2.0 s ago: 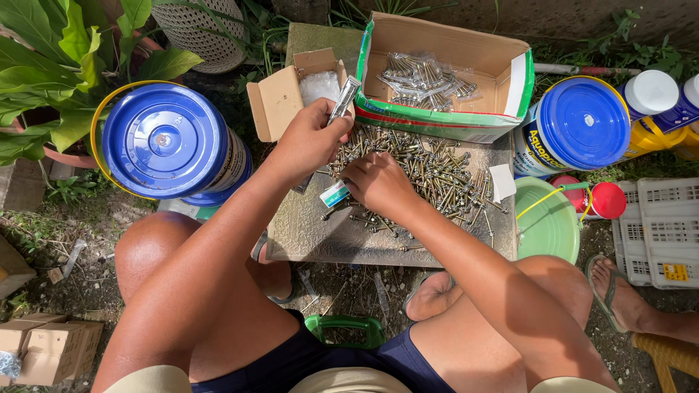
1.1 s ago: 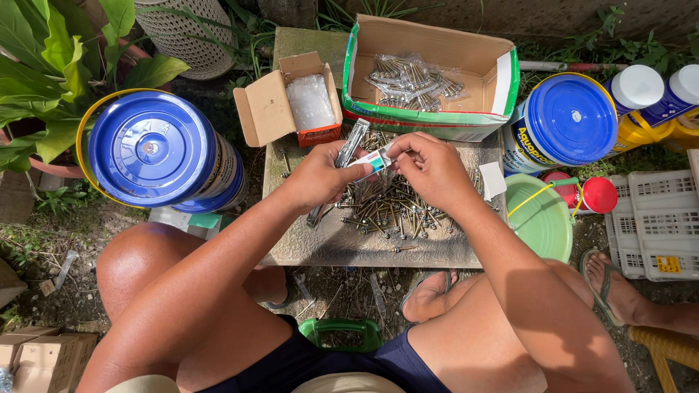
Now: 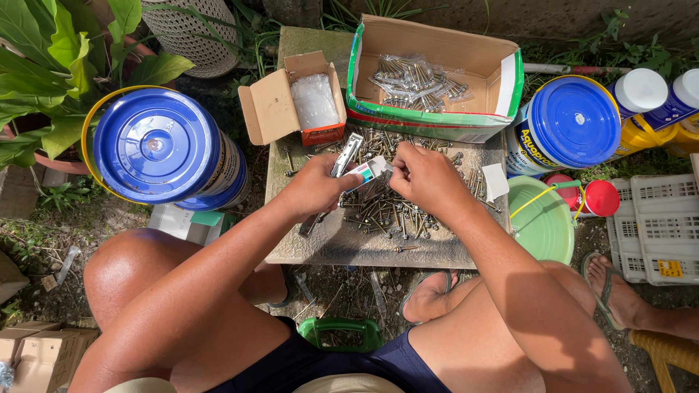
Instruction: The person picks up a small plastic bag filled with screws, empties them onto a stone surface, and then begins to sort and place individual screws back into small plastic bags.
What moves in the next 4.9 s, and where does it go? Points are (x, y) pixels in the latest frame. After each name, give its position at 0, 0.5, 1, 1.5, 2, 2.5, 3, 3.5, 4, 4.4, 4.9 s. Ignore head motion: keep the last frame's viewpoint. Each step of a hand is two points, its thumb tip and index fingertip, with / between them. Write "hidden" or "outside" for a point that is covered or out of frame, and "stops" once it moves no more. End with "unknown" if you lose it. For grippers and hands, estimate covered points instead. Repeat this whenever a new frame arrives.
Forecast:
small metal stapler: (332, 181) (298, 182) (302, 178) (370, 179) (406, 170) (422, 168) (417, 164) (402, 172) (396, 173) (404, 180) (403, 178)
small teal and white staple box: (366, 172) (310, 199) (309, 195) (303, 194) stops
strip of staples: (389, 167) (398, 165) (404, 167) (435, 164) (454, 147) hidden hidden hidden (429, 143) (443, 154) (442, 147)
left hand: (360, 179)/(358, 177) (304, 201)/(296, 190) (304, 190)/(286, 176) (371, 161)/(391, 167) (409, 153)/(429, 165) (416, 163)/(433, 176) (415, 157)/(435, 161) (405, 149)/(420, 163) (412, 161)/(414, 148) (419, 171)/(429, 160) (418, 168)/(424, 159)
right hand: (397, 168)/(403, 170) (407, 171)/(405, 161) (414, 174)/(409, 158) (441, 159)/(424, 150) (448, 148)/(448, 142) (443, 146)/(448, 136) (435, 146)/(437, 145) (426, 151)/(426, 148) (442, 152)/(431, 141) (449, 158)/(434, 145) (446, 141)/(434, 130)

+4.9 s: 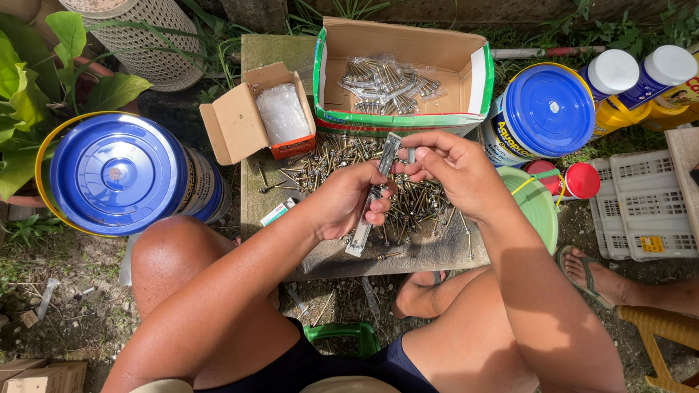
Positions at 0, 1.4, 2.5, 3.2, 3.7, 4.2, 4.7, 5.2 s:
strip of staples: (412, 156) (377, 171) (372, 167) (370, 166) hidden hidden hidden hidden
left hand: (388, 182)/(394, 172) (376, 177)/(388, 174) (371, 177)/(380, 174) (370, 172)/(378, 170) (372, 184)/(378, 180) (374, 183)/(379, 181) (375, 180)/(383, 174) (386, 172)/(398, 173)
right hand: (416, 150)/(403, 139) (380, 171)/(376, 162) (380, 170)/(376, 166) (380, 171)/(375, 172) (379, 179)/(377, 178) (401, 175)/(385, 178) (390, 178)/(391, 146) (392, 170)/(408, 125)

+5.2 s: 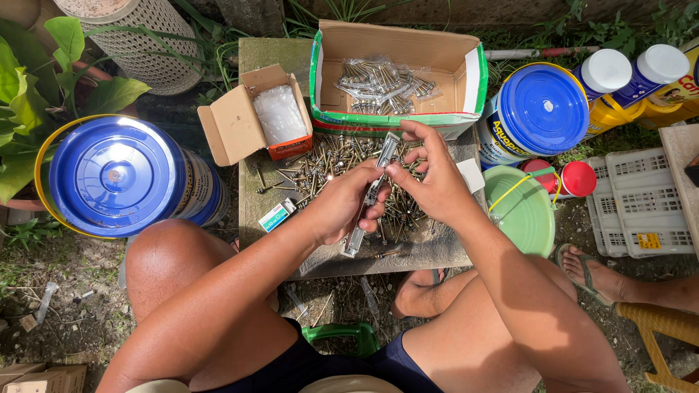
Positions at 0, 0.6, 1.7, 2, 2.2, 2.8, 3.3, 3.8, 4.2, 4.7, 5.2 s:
small metal stapler: (370, 194) (356, 176) (391, 190) (383, 207) (395, 199) (418, 177) (422, 164) (402, 179) (378, 179) (389, 170) (396, 181)
small plastic bag filled with screws: hidden hidden hidden hidden hidden (344, 202) (356, 189) (351, 193) (356, 186) (359, 175) (360, 191)
left hand: (384, 169)/(396, 171) (351, 147)/(370, 141) (349, 147)/(405, 159) (347, 147)/(404, 161) (351, 153)/(396, 173) (331, 212)/(326, 191) (354, 200)/(341, 176) (339, 208)/(321, 199) (354, 196)/(345, 182) (349, 176)/(349, 168) (367, 168)/(369, 167)
right hand: (390, 169)/(405, 124) (365, 244)/(365, 170) (377, 198)/(376, 177) (372, 218)/(370, 188) (381, 218)/(381, 181) (402, 188)/(412, 154) (407, 170)/(410, 154) (398, 185)/(396, 173) (372, 191)/(378, 185) (382, 181)/(378, 175) (380, 185)/(377, 178)

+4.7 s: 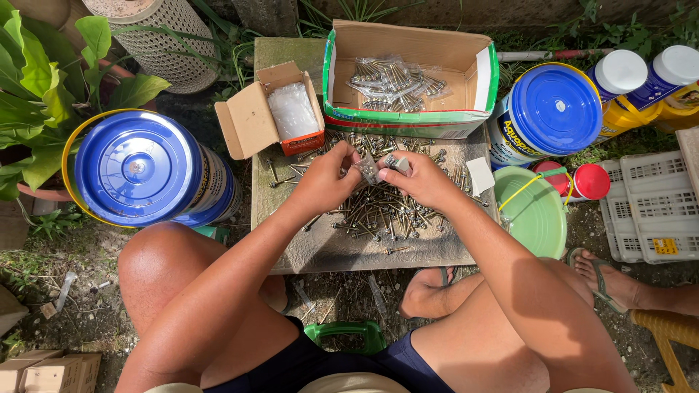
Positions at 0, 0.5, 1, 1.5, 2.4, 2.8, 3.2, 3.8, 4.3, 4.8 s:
small metal stapler: (396, 165) (403, 174) (404, 180) (402, 191) (401, 164) (416, 165) (405, 158) (392, 188) (373, 225) (373, 225)
small plastic bag filled with screws: (367, 169) (368, 184) (372, 184) (377, 191) (382, 180) (380, 179) (374, 174) (390, 79) stops
left hand: (358, 170)/(358, 163) (376, 160)/(377, 160) (375, 166)/(379, 163) (382, 176)/(390, 172) (371, 180)/(380, 166) (372, 176)/(378, 160) (360, 168)/(358, 157) (294, 116)/(281, 97) (294, 111)/(289, 106) (300, 111)/(285, 102)
right hand: (390, 175)/(386, 170) (388, 178)/(385, 172) (394, 183)/(390, 161) (394, 201)/(393, 179) (403, 171)/(397, 159) (396, 177)/(396, 167) (392, 166)/(390, 167) (392, 199)/(390, 178) (361, 199)/(358, 190) (365, 196)/(360, 190)

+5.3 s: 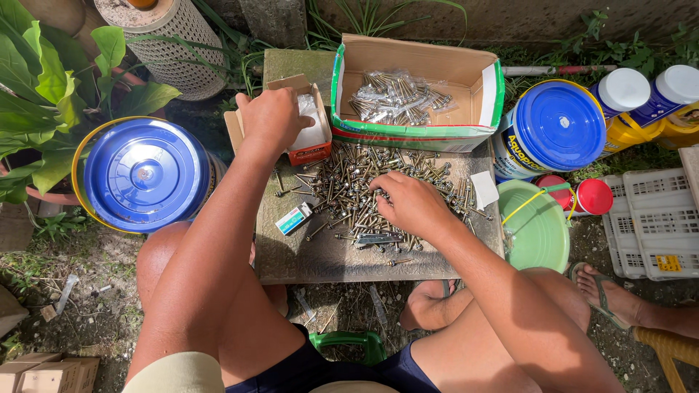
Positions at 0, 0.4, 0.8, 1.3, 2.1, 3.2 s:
small clear plastic bag: (307, 115) (305, 115) (315, 95) (382, 160) (394, 171) (391, 177)
few metal screws: (381, 195) (385, 189) (398, 177) (413, 157) (420, 153) (405, 166)
left hand: (307, 122)/(293, 113) (295, 107)/(290, 116) (318, 84)/(323, 90) (389, 152)/(388, 151) (395, 163)/(392, 167) (397, 164)/(396, 168)
right hand: (382, 199)/(375, 188) (387, 194)/(376, 185) (390, 177)/(383, 176) (406, 157)/(401, 155) (436, 159)/(429, 149) (411, 170)/(407, 160)

